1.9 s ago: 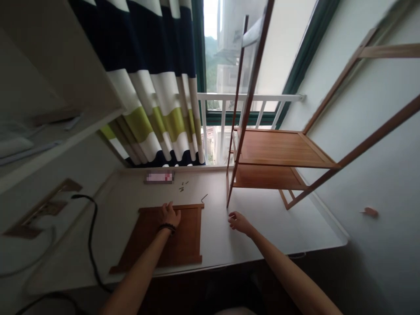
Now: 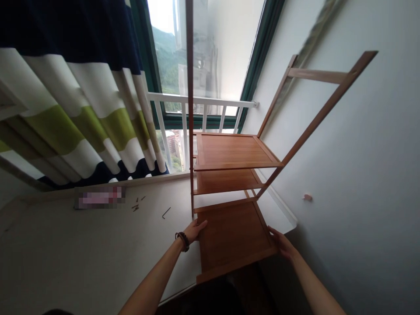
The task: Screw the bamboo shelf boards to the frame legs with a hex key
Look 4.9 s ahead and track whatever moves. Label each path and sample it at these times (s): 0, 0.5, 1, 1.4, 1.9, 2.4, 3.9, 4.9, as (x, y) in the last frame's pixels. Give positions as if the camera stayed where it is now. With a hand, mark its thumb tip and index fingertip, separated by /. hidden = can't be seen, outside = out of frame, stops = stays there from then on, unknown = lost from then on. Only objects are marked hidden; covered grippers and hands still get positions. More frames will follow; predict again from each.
bamboo shelf board: (233, 236) (233, 212) (231, 206) (225, 206) (219, 204) (219, 204) (218, 199) (222, 196)
small metal screw: hidden hidden hidden hidden (134, 209) (134, 209) (150, 209) (192, 209)
left hand: (208, 221)/(209, 220) (206, 212)/(205, 214) (202, 211)/(202, 214) (168, 219)/(165, 215) (166, 220)/(167, 212) (141, 214)/(134, 209) (151, 212)/(153, 209) (192, 208)/(193, 208)
right hand: (266, 228)/(259, 233) (261, 211)/(253, 214) (227, 219)/(223, 218) (224, 213)/(224, 213) (226, 207)/(227, 207) (226, 205)/(227, 207) (225, 204)/(225, 202) (230, 196)/(232, 197)

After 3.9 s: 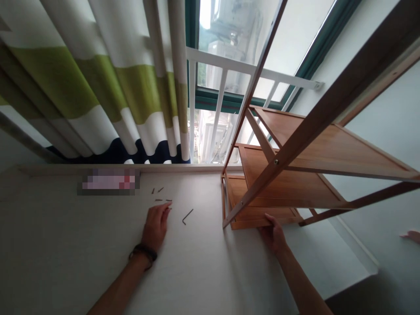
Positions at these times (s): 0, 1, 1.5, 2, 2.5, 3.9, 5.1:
bamboo shelf board: (262, 210) (272, 201) (273, 199) (274, 206) (275, 207) (270, 207) (265, 203)
small metal screw: (169, 207) (227, 218) (229, 221) (233, 228) stops
left hand: (170, 211)/(172, 206) (226, 217)/(225, 216) (227, 219)/(225, 219) (232, 227)/(230, 226) (234, 233)/(231, 231) (232, 231)/(229, 226) (231, 230)/(227, 227)
right hand: (266, 215)/(265, 213) (276, 206)/(278, 208) (276, 202)/(279, 203) (276, 207)/(278, 208) (282, 212)/(285, 214) (275, 215)/(278, 215) (273, 212)/(275, 213)

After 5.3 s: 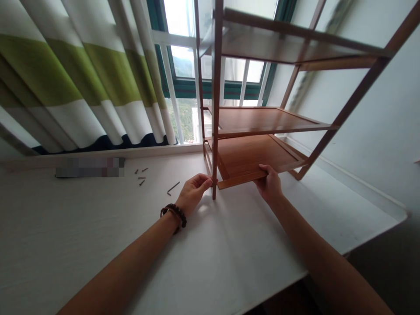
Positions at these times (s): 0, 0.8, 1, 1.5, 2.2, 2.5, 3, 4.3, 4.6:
left hand: (213, 181)/(211, 183) (214, 182)/(210, 184) (214, 183)/(210, 185) (214, 183)/(210, 186) (213, 183)/(209, 186) (214, 186)/(211, 186) (217, 190)/(214, 187) stops
right hand: (260, 166)/(263, 166) (263, 162)/(266, 163) (263, 163)/(268, 163) (264, 162)/(269, 165) (262, 163)/(265, 165) (262, 163)/(265, 165) (257, 165)/(257, 164) (251, 169)/(253, 170) (250, 168)/(252, 169)

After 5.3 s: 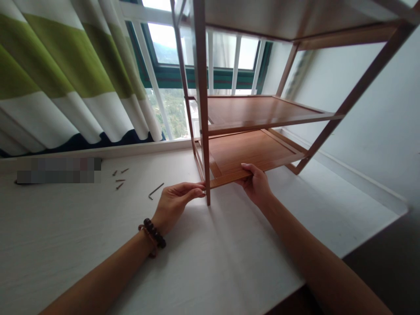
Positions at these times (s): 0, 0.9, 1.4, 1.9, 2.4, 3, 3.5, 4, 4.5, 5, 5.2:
L-shaped hex key: (156, 190) (156, 190) (156, 190) (156, 190) (164, 192) (195, 184) (198, 187) (199, 188) (192, 183) (193, 179) (195, 180)
small metal screw: (205, 189) (205, 189) (207, 188) (204, 187) (206, 187) (206, 187) (206, 187) (206, 187) (200, 180) stops
left hand: (202, 191)/(201, 189) (208, 189)/(210, 187) (208, 193)/(205, 186) (198, 193)/(200, 189) (164, 192)/(164, 194) (195, 189)/(198, 184) (197, 191)/(199, 189) (199, 192)/(201, 189) (196, 181)/(196, 181) (191, 178)/(187, 176) (195, 179)/(195, 183)
right hand: (243, 166)/(245, 166) (244, 167)/(246, 167) (241, 169)/(243, 170) (236, 170)/(235, 169) (236, 170)/(237, 170) (236, 169)/(236, 169) (236, 169)/(237, 170) (236, 169)/(236, 169) (231, 164)/(234, 164) stops

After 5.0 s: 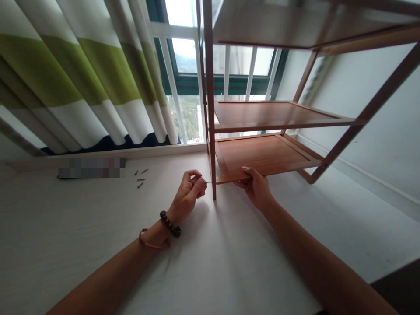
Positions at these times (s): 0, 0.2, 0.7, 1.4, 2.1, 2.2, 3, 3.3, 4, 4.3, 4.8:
L-shaped hex key: (207, 182) (209, 182) (205, 181) (198, 184) (204, 180) stops
left hand: (205, 181)/(201, 178) (209, 182)/(208, 185) (207, 179)/(201, 183) (195, 195)/(210, 179) (200, 183)/(201, 176) (200, 184)/(201, 179) (198, 184)/(195, 176) (197, 182)/(196, 177) (194, 183)/(195, 175) (195, 182)/(197, 176) (199, 181)/(201, 183)

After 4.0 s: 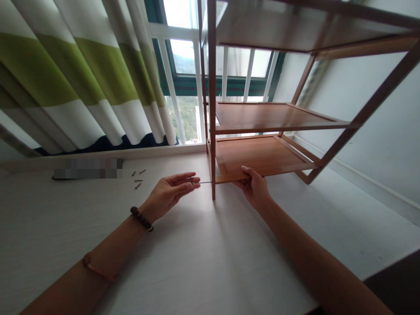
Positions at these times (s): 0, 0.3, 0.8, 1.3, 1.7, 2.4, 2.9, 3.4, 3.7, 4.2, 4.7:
left hand: (193, 184)/(194, 176) (194, 183)/(196, 177) (198, 182)/(200, 184) (197, 181)/(196, 183) stops

